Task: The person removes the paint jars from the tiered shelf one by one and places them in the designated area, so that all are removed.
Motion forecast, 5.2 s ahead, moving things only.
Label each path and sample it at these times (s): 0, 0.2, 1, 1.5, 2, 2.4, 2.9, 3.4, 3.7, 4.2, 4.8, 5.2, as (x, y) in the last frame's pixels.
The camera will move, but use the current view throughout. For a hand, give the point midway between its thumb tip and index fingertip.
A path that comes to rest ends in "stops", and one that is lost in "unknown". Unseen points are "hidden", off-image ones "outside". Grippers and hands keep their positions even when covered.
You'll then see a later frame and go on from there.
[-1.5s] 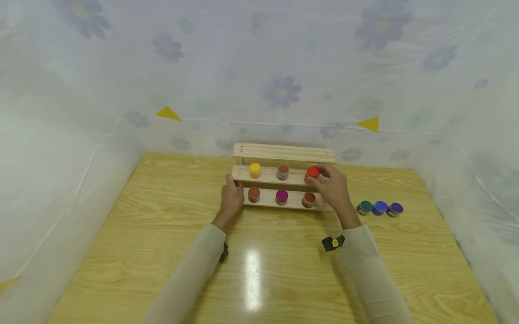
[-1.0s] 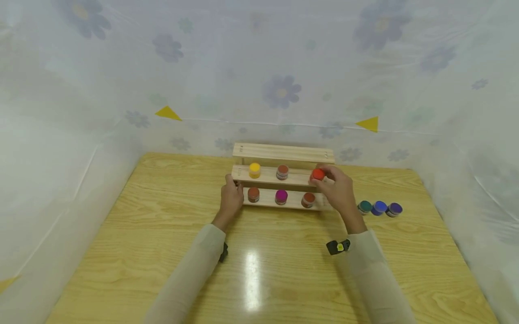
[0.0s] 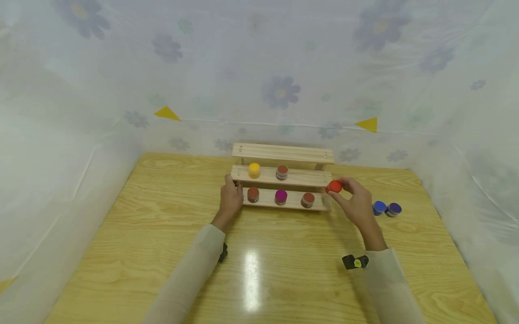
red paint jar: (334, 188) (338, 192) (355, 206) (362, 214) (366, 218) stops
right hand: (337, 187) (341, 191) (358, 206) (365, 214) (370, 218) (370, 219) (372, 219) (372, 215) (373, 207) (358, 189) (320, 177) (300, 177)

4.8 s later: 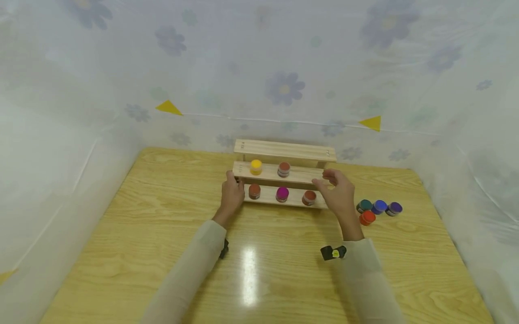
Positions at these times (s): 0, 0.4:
right hand: (322, 175) (302, 174)

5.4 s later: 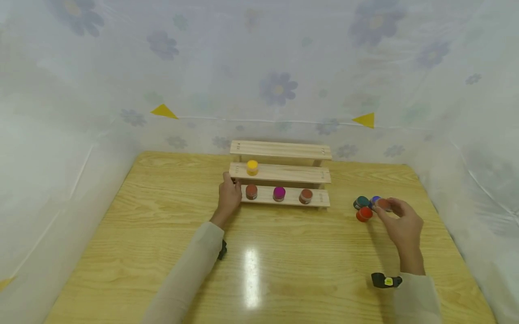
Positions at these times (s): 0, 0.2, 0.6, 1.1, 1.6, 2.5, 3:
right hand: (385, 204) (389, 208) (391, 213) (388, 215) (387, 215) (395, 203) (380, 185)

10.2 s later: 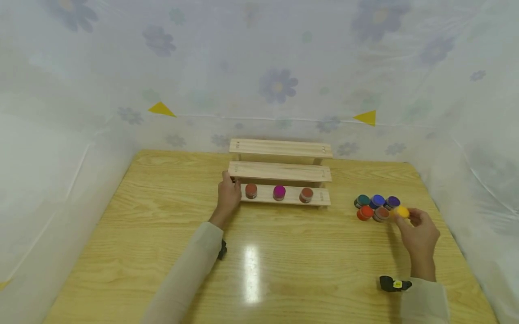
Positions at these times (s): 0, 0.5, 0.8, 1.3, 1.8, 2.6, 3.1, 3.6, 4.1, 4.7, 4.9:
right hand: (407, 212) (406, 215) (405, 215) (403, 215) (410, 205) (382, 179) (349, 177) (321, 182) (311, 189) (309, 194) (309, 193)

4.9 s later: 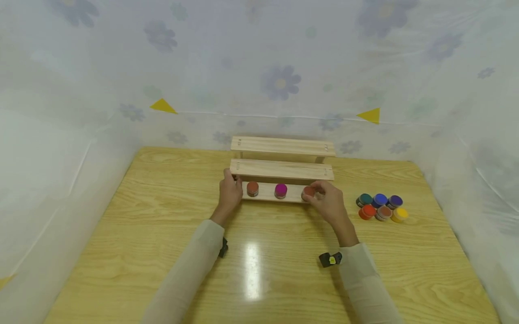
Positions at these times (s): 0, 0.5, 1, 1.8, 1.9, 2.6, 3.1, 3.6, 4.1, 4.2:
reddish-brown paint jar: (308, 193) (320, 194) (342, 198) (365, 217) (367, 219) (371, 224) (372, 224) (368, 226) hidden hidden
right hand: (311, 192) (322, 191) (345, 196) (368, 216) (370, 218) (375, 223) (376, 223) (378, 211) (351, 191) (341, 189)

